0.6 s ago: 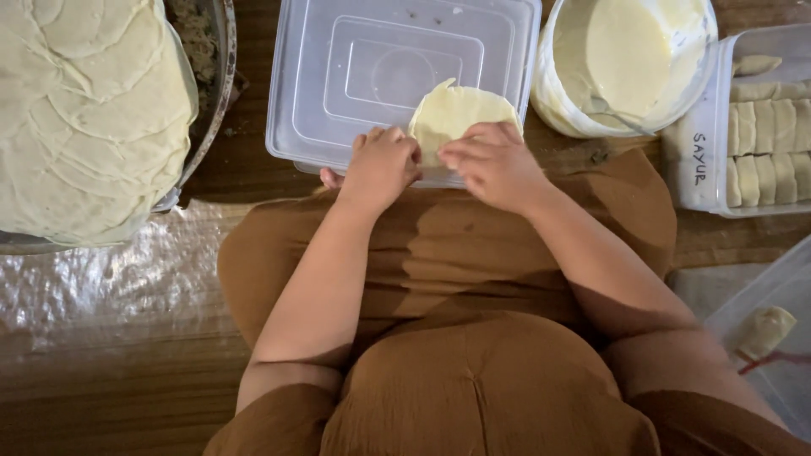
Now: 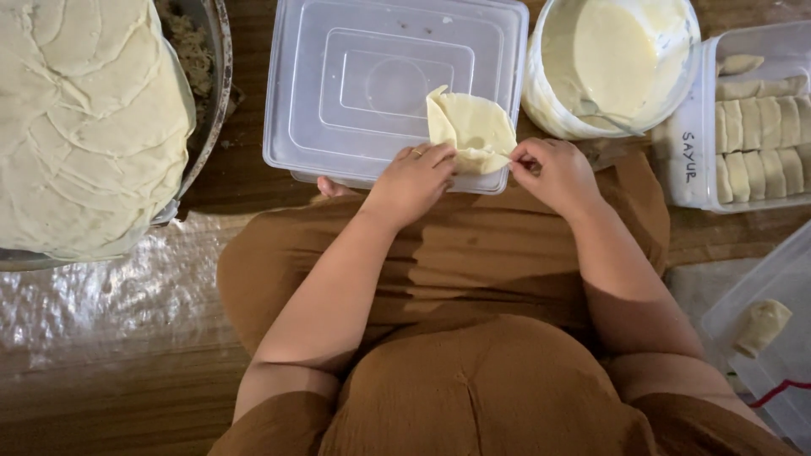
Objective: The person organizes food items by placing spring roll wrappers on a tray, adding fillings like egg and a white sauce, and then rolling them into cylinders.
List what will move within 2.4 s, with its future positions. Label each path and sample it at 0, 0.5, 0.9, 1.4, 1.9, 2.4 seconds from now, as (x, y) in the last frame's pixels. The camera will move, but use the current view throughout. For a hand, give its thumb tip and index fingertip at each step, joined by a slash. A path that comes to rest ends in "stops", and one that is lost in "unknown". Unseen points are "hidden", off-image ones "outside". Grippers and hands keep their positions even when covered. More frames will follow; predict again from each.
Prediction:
left hand: (449, 178)/(447, 167) (438, 168)/(441, 149) (449, 183)/(448, 151) (452, 169)/(448, 157) (453, 178)/(452, 150) (449, 144)/(441, 124)
right hand: (511, 168)/(513, 166) (474, 164)/(474, 164) (473, 172)/(475, 149) (471, 167)/(476, 150) (471, 174)/(475, 151) (481, 135)/(480, 130)

